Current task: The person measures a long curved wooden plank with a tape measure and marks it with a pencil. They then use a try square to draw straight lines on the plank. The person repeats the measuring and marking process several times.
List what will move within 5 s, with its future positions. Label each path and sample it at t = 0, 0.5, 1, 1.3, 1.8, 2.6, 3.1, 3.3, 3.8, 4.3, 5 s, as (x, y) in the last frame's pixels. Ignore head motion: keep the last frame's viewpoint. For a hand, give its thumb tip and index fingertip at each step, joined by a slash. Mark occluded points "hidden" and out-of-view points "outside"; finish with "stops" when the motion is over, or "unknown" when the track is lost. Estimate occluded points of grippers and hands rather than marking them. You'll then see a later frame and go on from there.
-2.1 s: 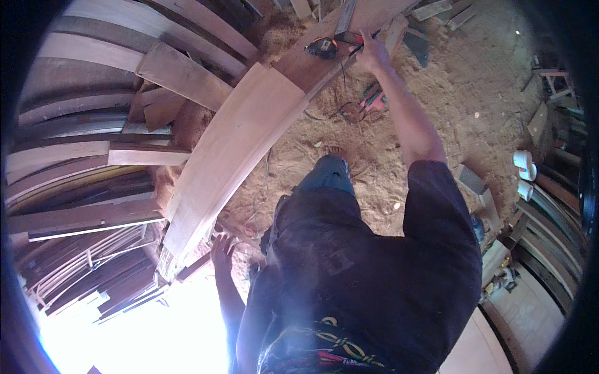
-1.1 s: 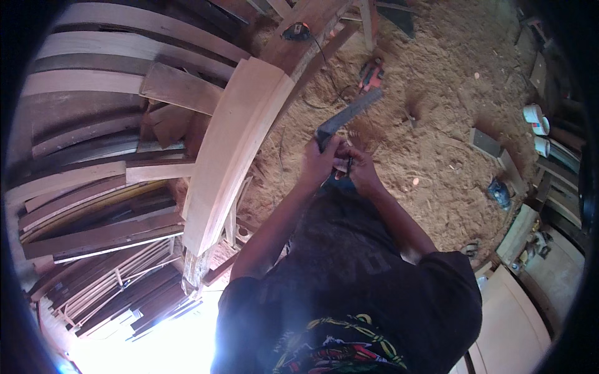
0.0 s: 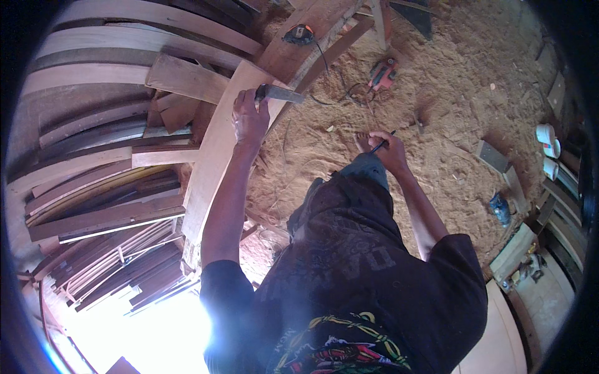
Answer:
metal try square with red-black handle: (278, 93) (278, 94) (277, 95) (280, 149) (234, 209) (203, 232) (204, 232) (203, 233) (185, 236) (204, 25) (321, 0)
dark pencil: (379, 147) (383, 141) (378, 134) (322, 151) (241, 187) (192, 223) (193, 223) (193, 223) (176, 216) (226, 127) (328, 16)
long pale wooden plank: (225, 145) (225, 145) (225, 145) (225, 145) (225, 145) (225, 145) (225, 145) (225, 145) (225, 145) (256, 143) (256, 149)
left hand: (265, 100)/(256, 91) (265, 100)/(257, 93) (268, 104)/(259, 96) (280, 155)/(278, 157) (242, 199)/(252, 195) (202, 208)/(211, 219) (203, 207)/(209, 220) (203, 208)/(210, 220) (236, 216)/(233, 224) (225, 225)/(220, 224) (225, 240)/(220, 242)
right hand: (371, 141)/(372, 135) (373, 136)/(375, 132) (366, 131)/(367, 126) (313, 156)/(311, 146) (248, 193)/(241, 192) (198, 227)/(192, 225) (199, 227)/(193, 225) (199, 227)/(193, 225) (178, 223)/(177, 217) (226, 32)/(232, 19) (317, 22)/(320, 8)

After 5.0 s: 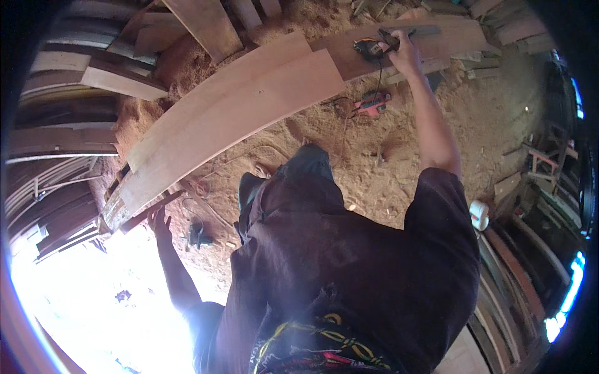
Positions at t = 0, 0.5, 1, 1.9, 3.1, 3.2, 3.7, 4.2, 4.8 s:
dark pencil: (393, 47) (370, 88) (366, 85) hidden (346, 92) (346, 93) (346, 92) (353, 90) (371, 87)
long pale wooden plank: (229, 120) (226, 120) (227, 108) (229, 113) (221, 118) (221, 119) (220, 114) (216, 116) (220, 113)
left hand: (159, 209)/(150, 208) (158, 200)/(152, 195) (162, 190)/(157, 191) (161, 192)/(157, 193) (153, 192)/(145, 191) (153, 192)/(145, 191) (153, 192)/(148, 191) (141, 198)/(136, 198) (152, 197)/(143, 194)
right hand: (380, 44)/(392, 34) (356, 84)/(361, 72) (349, 81)/(361, 74) (353, 86)/(363, 79) (333, 89)/(337, 79) (332, 90)/(336, 80) (331, 89)/(336, 81) (337, 86)/(345, 83) (356, 78)/(362, 72)

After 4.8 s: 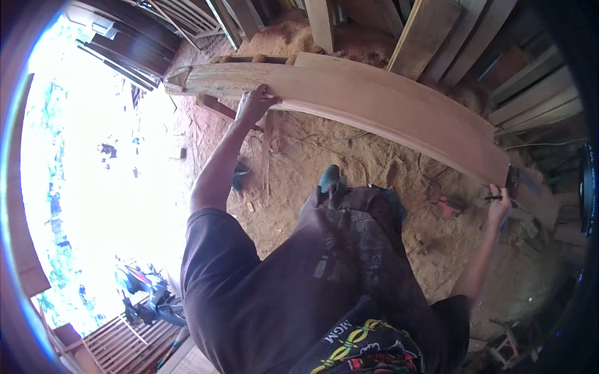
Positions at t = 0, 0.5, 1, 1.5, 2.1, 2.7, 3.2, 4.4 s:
long pale wooden plank: (398, 114) (394, 109) (390, 109) (391, 107) (420, 122) (428, 122) (431, 121) (446, 139)
left hand: (278, 104)/(270, 93) (279, 101)/(272, 93) (279, 102)/(272, 92) (280, 104)/(272, 87) (267, 98)/(263, 89) (265, 97)/(259, 87) (262, 96)/(256, 88) (280, 118)/(287, 108)

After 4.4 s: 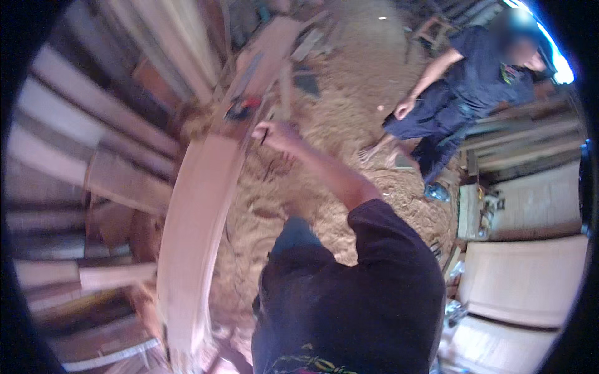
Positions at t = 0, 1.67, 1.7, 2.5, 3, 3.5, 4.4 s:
metal try square with red-black handle: (244, 82) (276, 175) (275, 179) (251, 198) (245, 211) (222, 174) (219, 167)
dark pencil: (264, 137) hidden hidden hidden (335, 218) (336, 186) hidden
left hand: (214, 330)/(205, 325) (280, 202)/(281, 197) (281, 202)/(282, 198) (248, 214)/(248, 214) (239, 221)/(229, 219) (220, 179)/(210, 178) (218, 167)/(209, 162)
right hand: (254, 133)/(256, 129) (299, 206)/(295, 212) (298, 210)/(294, 216) (297, 199)/(292, 202) (323, 211)/(320, 214) (324, 183)/(321, 183) (340, 205)/(340, 204)

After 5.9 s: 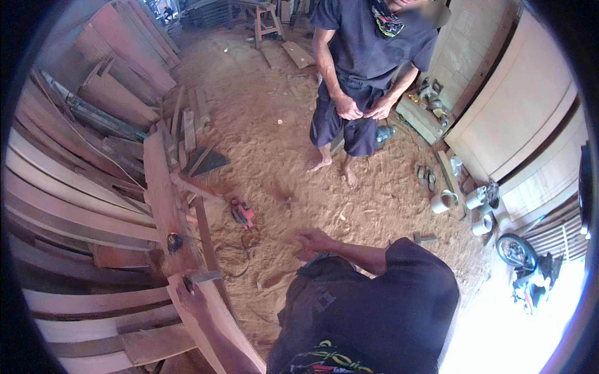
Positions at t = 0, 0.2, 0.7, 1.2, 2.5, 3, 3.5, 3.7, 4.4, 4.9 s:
dark pencil: hidden hidden hidden hidden (296, 212) (298, 214) (298, 218) (298, 218) (294, 221) (273, 218)
left hand: (194, 285)/(182, 279) (196, 284)/(185, 277) (197, 283)/(184, 277) (197, 284)/(185, 280) (197, 288)/(189, 288) (199, 291)/(190, 292) stops
right hand: (297, 239)/(298, 240) (299, 238)/(299, 237) (319, 238)/(321, 233) (325, 222)/(332, 228) (294, 209)/(296, 213) (296, 211)/(298, 214) (296, 216)/(298, 218) (297, 216)/(298, 219) (292, 218)/(293, 221) (278, 218)/(276, 217)

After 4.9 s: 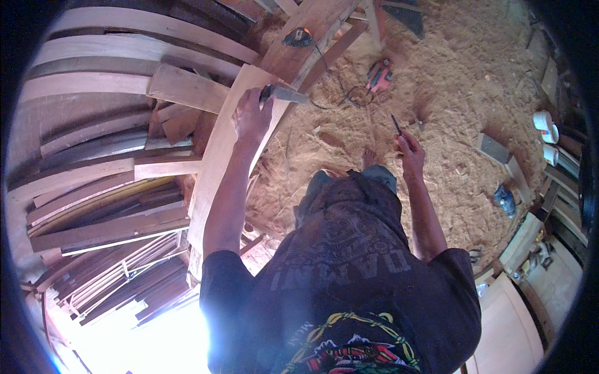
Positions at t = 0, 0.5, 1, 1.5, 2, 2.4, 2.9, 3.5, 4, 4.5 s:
metal try square with red-black handle: (284, 93) (303, 144) (282, 183) (271, 192) (264, 116) (280, 96) (327, 132) (393, 204) (412, 252) (439, 279)
dark pencil: (399, 129) (347, 109) (324, 97) (297, 81) (393, 116) (406, 151) (401, 177) (393, 217) (403, 242) (439, 271)
left hand: (272, 99)/(260, 95) (289, 153)/(286, 151) (261, 194)/(257, 198) (252, 204)/(248, 209) (250, 123)/(240, 122) (269, 96)/(259, 91) (297, 129)/(299, 139) (392, 233)/(398, 210) (421, 247)/(419, 241) (454, 280)/(451, 271)
right hand: (402, 137)/(401, 131) (359, 122)/(361, 123) (317, 107)/(317, 108) (292, 95)/(289, 94) (389, 122)/(386, 120) (406, 158)/(401, 161) (366, 158)/(367, 147) (377, 228)/(386, 221) (393, 274)/(400, 270) (386, 278)/(386, 274)

